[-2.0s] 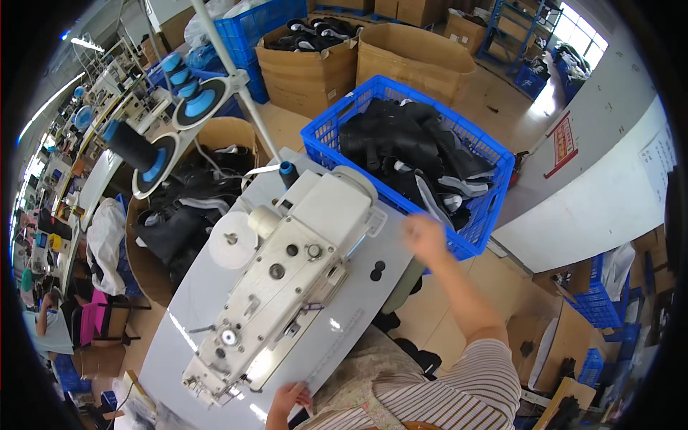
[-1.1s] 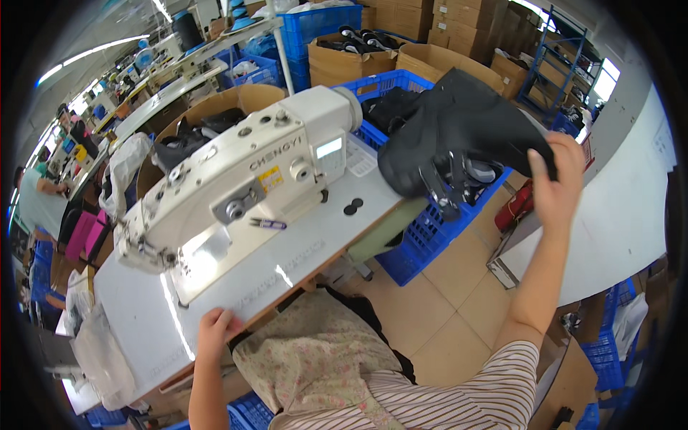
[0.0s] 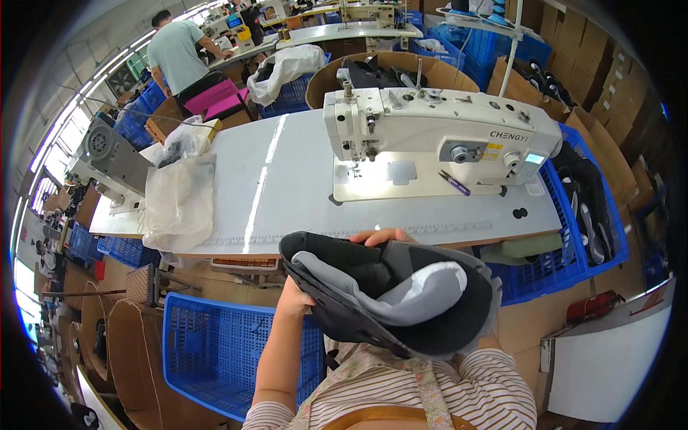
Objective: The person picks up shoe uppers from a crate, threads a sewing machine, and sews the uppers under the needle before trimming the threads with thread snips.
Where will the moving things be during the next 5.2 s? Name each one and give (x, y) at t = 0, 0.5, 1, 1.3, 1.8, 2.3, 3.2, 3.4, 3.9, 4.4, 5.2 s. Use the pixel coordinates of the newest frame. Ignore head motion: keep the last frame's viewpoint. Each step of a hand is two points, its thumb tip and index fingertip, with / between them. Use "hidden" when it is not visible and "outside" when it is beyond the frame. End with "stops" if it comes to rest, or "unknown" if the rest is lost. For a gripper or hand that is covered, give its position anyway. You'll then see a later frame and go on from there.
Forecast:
black boot upper: (385, 292) (388, 306) (340, 308) (398, 309) (407, 301) (406, 299) (395, 299) (392, 298) (353, 242) (340, 235) (340, 237)
left hand: (315, 304)/(320, 254) (327, 331)/(327, 291) (304, 352)/(288, 318) (312, 322)/(346, 302) (373, 294)/(393, 282) (351, 291)/(380, 275) (350, 340)/(341, 291) (372, 347)/(343, 295) (327, 245)/(317, 229) (317, 226)/(311, 224) (318, 234)/(308, 236)
right hand: (403, 232)/(369, 248) (387, 277)/(380, 249) (357, 349)/(336, 314) (396, 328)/(377, 316) (408, 302)/(389, 297) (422, 300)/(406, 292) (404, 296)/(394, 288) (401, 292)/(392, 285) (383, 267)/(374, 259) (369, 221)/(358, 195) (375, 226)/(359, 196)

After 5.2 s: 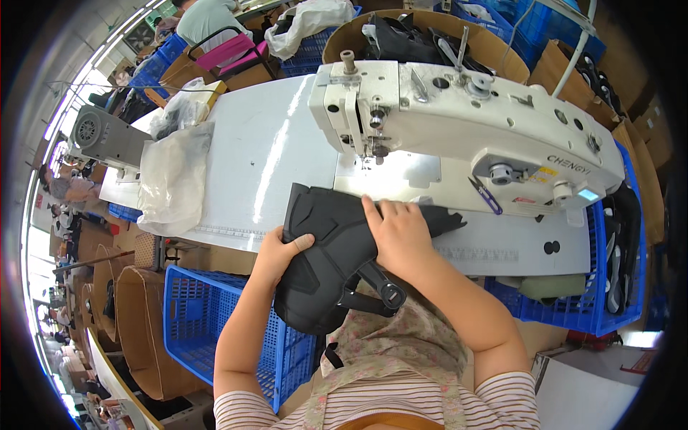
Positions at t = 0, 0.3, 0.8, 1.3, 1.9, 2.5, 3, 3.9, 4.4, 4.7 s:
black boot upper: (339, 245) (335, 253) (353, 243) (359, 242) (358, 249) (349, 236) stops
left hand: (312, 239)/(305, 234) (310, 243)/(282, 222) (351, 258)/(359, 190) (363, 250)/(358, 213) (365, 248)/(357, 213) (349, 225)/(354, 186) (351, 217)/(350, 188) stops
right hand: (382, 238)/(367, 199) (379, 248)/(367, 221) (391, 224)/(391, 218) (394, 225)/(384, 206) (398, 232)/(385, 209) (394, 213)/(385, 200) (401, 209)/(381, 186) (397, 201)/(381, 181) (399, 202)/(382, 187) (401, 203)/(393, 193)

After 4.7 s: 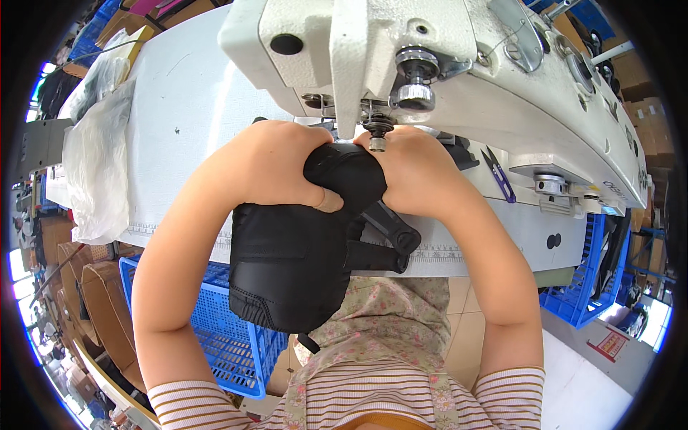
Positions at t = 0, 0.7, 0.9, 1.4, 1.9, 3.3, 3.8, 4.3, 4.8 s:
black boot upper: (317, 226) (315, 225) (315, 224) (314, 221) (314, 222) (302, 232) (197, 172) (170, 126) (163, 132)
left hand: (321, 204)/(315, 152) (324, 205)/(317, 151) (323, 203)/(318, 149) (320, 202)/(320, 147) (332, 200)/(315, 156) (297, 229)/(308, 164) (176, 202)/(178, 106) (141, 157)/(144, 121) (283, 167)/(285, 146)
right hand: (393, 177)/(382, 163) (391, 176)/(379, 159) (393, 174)/(380, 158) (394, 176)/(382, 160) (394, 176)/(382, 159) (366, 202)/(357, 184) (194, 166)/(199, 109) (334, 126)/(344, 123) (333, 118)/(341, 117)

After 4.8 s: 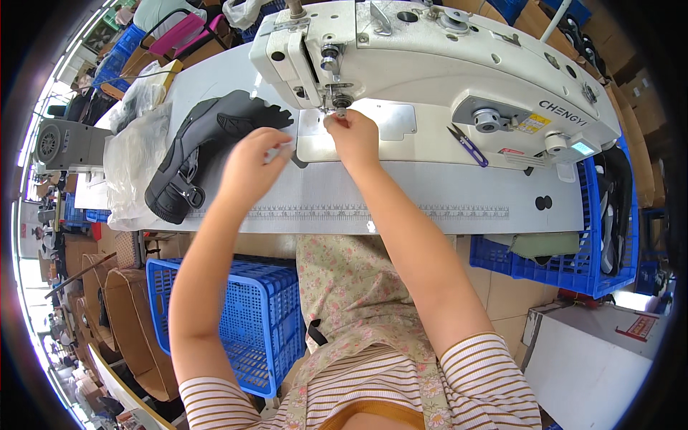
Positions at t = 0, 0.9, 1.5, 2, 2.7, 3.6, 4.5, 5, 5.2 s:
purple thread snips: (470, 146) (470, 146) (456, 139) (404, 195) (346, 216) (449, 176) stops
left hand: (287, 151)/(289, 138) (332, 145)/(328, 144) (314, 208)/(313, 215) (318, 202)/(324, 205) (324, 199)/(332, 203) (350, 209)/(354, 211) (334, 118)/(333, 123) (332, 114)/(332, 114) (331, 115)/(332, 113)
right hand: (324, 119)/(331, 120) (377, 173)/(380, 159) (459, 164)/(461, 146) (404, 202)/(398, 186) (354, 226)/(335, 215) (382, 198)/(360, 175) (351, 123)/(365, 124) (347, 115)/(356, 117) (347, 113)/(355, 114)

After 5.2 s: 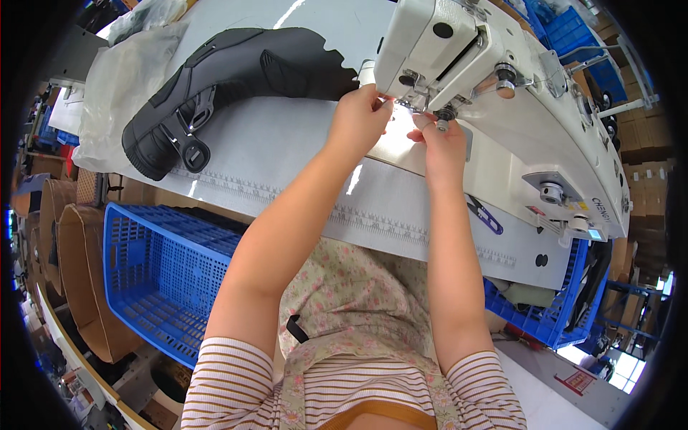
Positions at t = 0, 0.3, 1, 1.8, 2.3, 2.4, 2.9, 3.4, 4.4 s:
left hand: (390, 105)/(390, 103) (391, 105)/(391, 102) (389, 127)/(385, 124) (383, 130)/(380, 127) (379, 113)/(372, 109) (378, 115)/(372, 110) (376, 118)/(375, 109) (376, 119)/(380, 107) (370, 104)/(372, 105)
right hand: (414, 113)/(418, 117) (417, 113)/(419, 115) (424, 135)/(434, 127) (396, 141)/(399, 138) (393, 128)/(405, 133) (396, 127)/(407, 132) (394, 124)/(403, 123) (395, 122)/(404, 124) (409, 135)/(410, 130)

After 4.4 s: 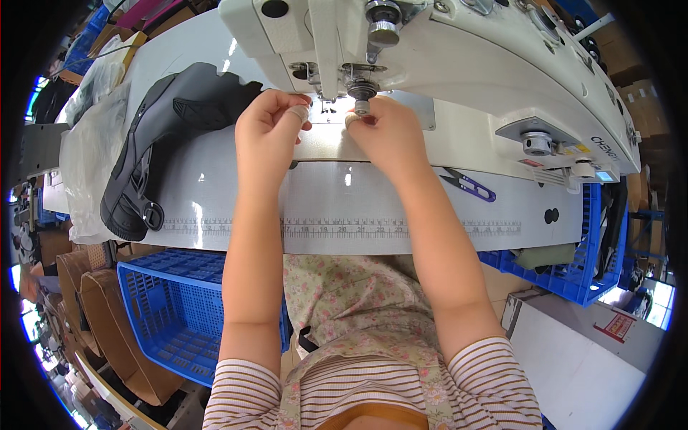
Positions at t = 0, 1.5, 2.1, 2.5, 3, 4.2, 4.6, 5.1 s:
left hand: (299, 106)/(303, 106) (318, 138)/(303, 148) (303, 107)/(293, 120) (297, 104)/(290, 114) (302, 94)/(306, 102) (319, 132)/(307, 138) (311, 104)/(303, 114) (301, 92)/(302, 96)
right hand: (358, 122)/(359, 116) (337, 141)/(319, 117) (341, 140)/(327, 123) (338, 141)/(327, 122) (340, 144)/(335, 129) (343, 142)/(327, 124) (345, 140)/(330, 121) (340, 143)/(330, 128)

